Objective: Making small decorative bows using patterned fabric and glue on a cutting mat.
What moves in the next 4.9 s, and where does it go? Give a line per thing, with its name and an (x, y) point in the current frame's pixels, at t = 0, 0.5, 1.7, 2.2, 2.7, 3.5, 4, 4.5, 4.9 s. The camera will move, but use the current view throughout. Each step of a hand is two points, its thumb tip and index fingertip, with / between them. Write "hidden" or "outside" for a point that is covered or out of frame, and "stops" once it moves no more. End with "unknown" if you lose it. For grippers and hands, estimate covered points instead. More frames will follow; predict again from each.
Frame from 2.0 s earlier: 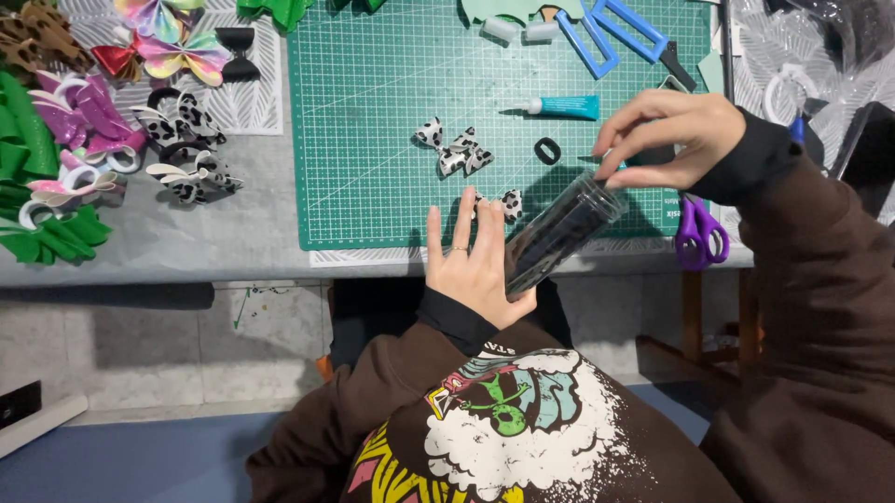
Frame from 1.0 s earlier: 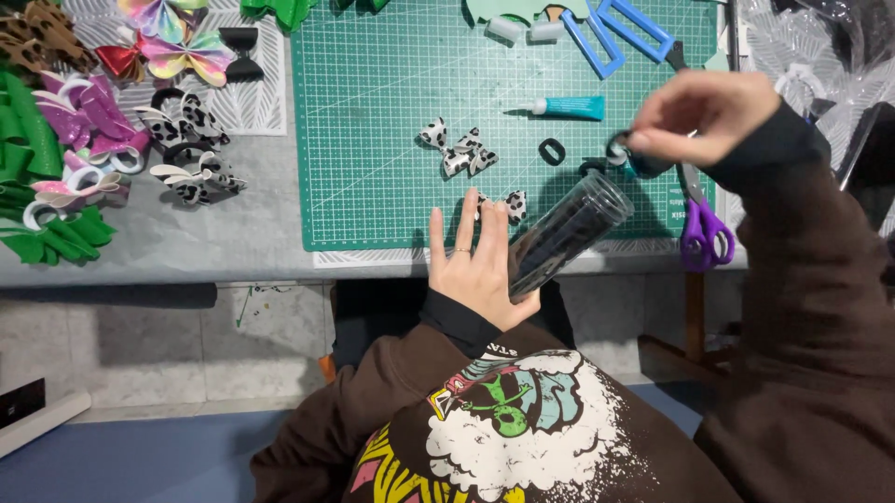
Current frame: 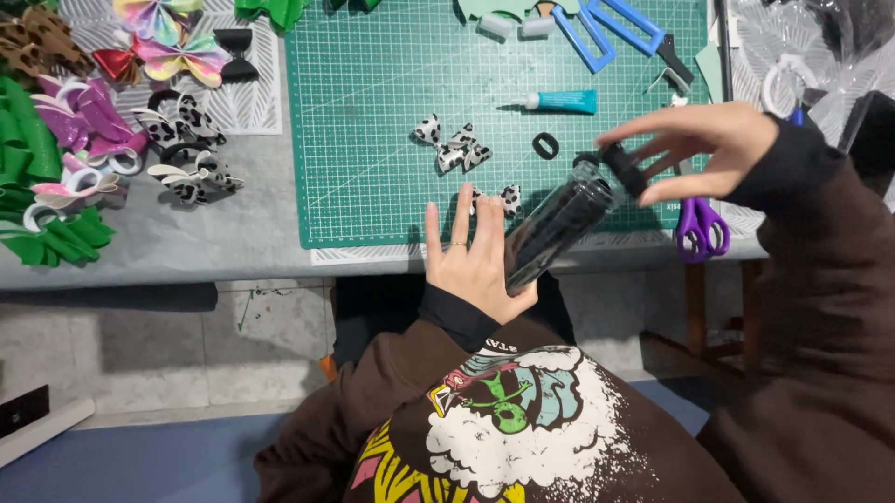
black jar lid: (624, 169) (595, 185) hidden hidden hidden hidden hidden hidden hidden
squeezed teal glue tube: (620, 152) (620, 152) (620, 152) (620, 152) (620, 152) (623, 159) (642, 157) (588, 221) (546, 243)
left hand: (533, 282)/(491, 200) (530, 283)/(491, 201) (555, 293)/(494, 207) (542, 280)/(501, 211) (532, 274)/(503, 207) (522, 270)/(502, 204) (533, 270)/(504, 204) (521, 283)/(516, 236) (536, 252)/(549, 228)
right hand: (651, 194)/(617, 125) (621, 220)/(581, 152) unknown

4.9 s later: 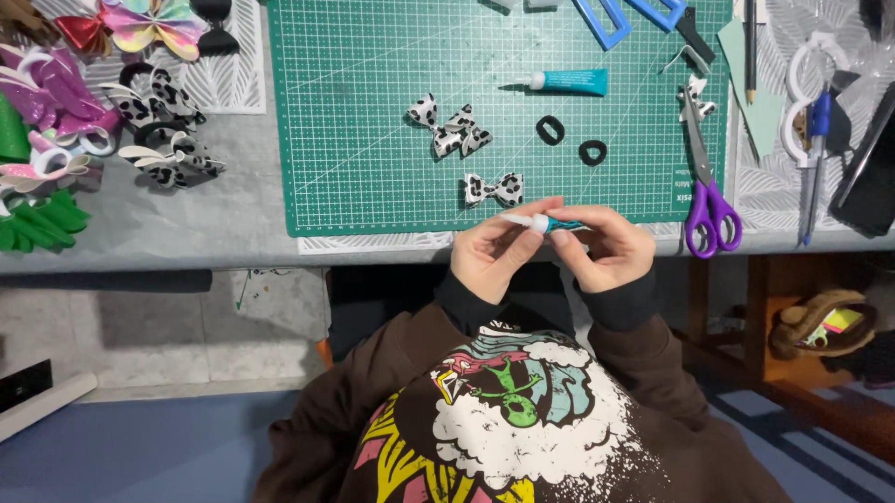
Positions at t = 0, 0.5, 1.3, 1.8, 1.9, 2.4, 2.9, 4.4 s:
squeezed teal glue tube: (545, 224) (541, 222) (552, 228) (552, 229) (552, 224) (563, 225) (562, 228) (622, 196)
left hand: (534, 233)/(549, 208) (531, 231)/(550, 210) (547, 235)/(562, 221) (546, 234)/(560, 223) (547, 234)/(560, 220) (555, 231)/(570, 194) (557, 236)/(574, 211) (545, 269)/(540, 224)
right hand: (559, 233)/(561, 212) (558, 230)/(561, 211) (565, 230)/(573, 219) (563, 229)/(575, 217) (563, 227)/(574, 214) (574, 226)/(580, 215) (572, 229)/(581, 224) (623, 195)/(631, 186)

